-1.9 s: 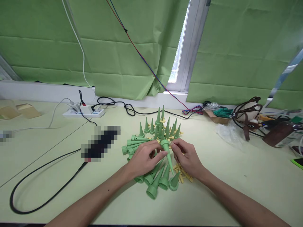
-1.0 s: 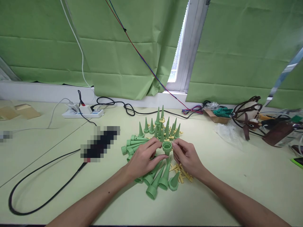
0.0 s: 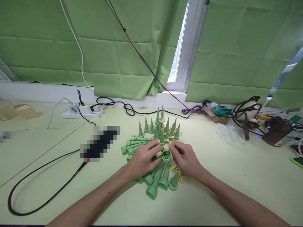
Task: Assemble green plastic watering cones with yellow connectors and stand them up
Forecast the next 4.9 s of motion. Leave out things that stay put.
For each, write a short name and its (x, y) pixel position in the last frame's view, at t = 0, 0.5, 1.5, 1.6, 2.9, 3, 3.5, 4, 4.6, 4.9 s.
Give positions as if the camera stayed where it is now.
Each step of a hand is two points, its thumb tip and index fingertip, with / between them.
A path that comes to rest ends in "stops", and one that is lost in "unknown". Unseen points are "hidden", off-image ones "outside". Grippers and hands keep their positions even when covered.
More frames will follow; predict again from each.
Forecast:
green plastic watering cone: (167, 154) (166, 153) (165, 151) (165, 150) (165, 145) (165, 145) (162, 146) stops
yellow plastic connector: (170, 150) (170, 151) (167, 151) (168, 151) (169, 150) (168, 149) (165, 149) (164, 153) stops
left hand: (159, 153)/(163, 155) (161, 155)/(165, 156) (165, 148)/(164, 155) (166, 150)/(164, 153) (166, 151)/(165, 147) (166, 150)/(165, 147) (164, 145)/(163, 148) (164, 144)/(160, 157) stops
right hand: (169, 146)/(174, 157) (171, 146)/(172, 155) (170, 149)/(171, 155) (170, 149)/(171, 155) (169, 145)/(172, 153) (169, 145)/(170, 152) (165, 151)/(166, 153) (161, 157)/(167, 159) stops

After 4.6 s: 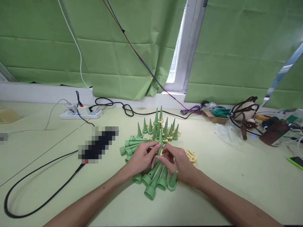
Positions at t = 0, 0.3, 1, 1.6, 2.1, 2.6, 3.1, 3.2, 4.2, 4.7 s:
yellow plastic connector: (161, 153) (161, 153) (161, 154) (161, 153) (161, 153) (162, 150) (164, 147) (164, 148) stops
left hand: (163, 145)/(159, 156) (163, 146)/(159, 157) (160, 142)/(155, 157) (164, 146)/(160, 152) (164, 147)/(157, 152) (162, 146)/(159, 148) (161, 148)/(156, 151) (161, 148)/(157, 152) (162, 150)/(160, 156) (162, 151)/(159, 158)
right hand: (159, 157)/(165, 160) (158, 158)/(165, 161) (157, 158)/(164, 160) (158, 158)/(164, 160) (158, 157)/(163, 160) (162, 153)/(164, 155) (169, 144)/(168, 146) (170, 142)/(169, 145) (176, 151)/(179, 152) (177, 153)/(180, 154)

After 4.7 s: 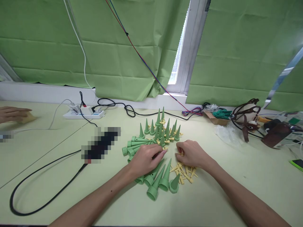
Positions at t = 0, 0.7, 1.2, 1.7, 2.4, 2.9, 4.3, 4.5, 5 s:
left hand: (165, 151)/(162, 158) (165, 152)/(161, 158) (166, 155)/(162, 158) (169, 161)/(162, 161) (164, 152)/(165, 155) (163, 148)/(159, 152) stops
right hand: (179, 154)/(182, 155) (179, 154)/(183, 158) (173, 147)/(177, 153) (169, 149)/(171, 154) (169, 148)/(168, 153) (171, 144)/(170, 148) (172, 143)/(171, 146) (173, 143)/(171, 145) (170, 145)/(168, 148)

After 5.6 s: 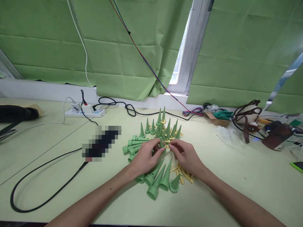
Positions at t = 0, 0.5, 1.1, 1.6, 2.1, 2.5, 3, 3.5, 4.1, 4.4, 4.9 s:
right hand: (171, 145)/(169, 149) (170, 146)/(168, 149) (170, 147)/(168, 149) (170, 146)/(168, 149) (170, 146)/(172, 153) (170, 145)/(176, 155) (171, 144)/(177, 157) (170, 149)/(167, 149) (169, 148)/(175, 158) (168, 149)/(166, 148) (170, 149)/(167, 150)

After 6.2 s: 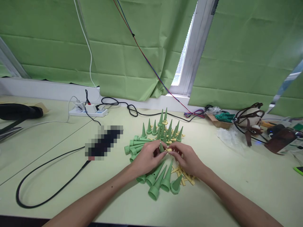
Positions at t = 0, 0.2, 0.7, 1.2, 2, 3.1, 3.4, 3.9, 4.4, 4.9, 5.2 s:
right hand: (171, 151)/(168, 151) (171, 151)/(169, 153) (170, 150)/(175, 159) (171, 152)/(168, 150) (171, 151)/(172, 157) (171, 150)/(169, 151) (172, 150)/(170, 153) (171, 149)/(171, 154) (172, 150)/(169, 150) (172, 150)/(170, 152) (172, 150)/(171, 153)

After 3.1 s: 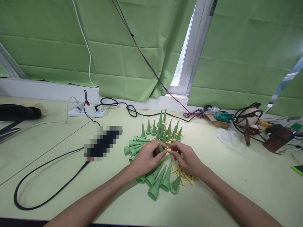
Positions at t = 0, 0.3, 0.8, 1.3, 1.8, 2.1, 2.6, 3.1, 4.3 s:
left hand: (167, 151)/(167, 151) (167, 152)/(167, 151) (167, 152)/(168, 152) (167, 151)/(167, 150) (166, 152)/(167, 151) (166, 152)/(168, 152) (166, 153)/(168, 153) (163, 153)/(169, 154) (162, 157)/(170, 146)
right hand: (171, 151)/(169, 151) (171, 150)/(169, 153) (171, 150)/(171, 155) (171, 150)/(169, 150) (171, 150)/(170, 152) (171, 151)/(171, 154) (171, 151)/(173, 156) (171, 150)/(173, 156) (167, 154)/(168, 155)

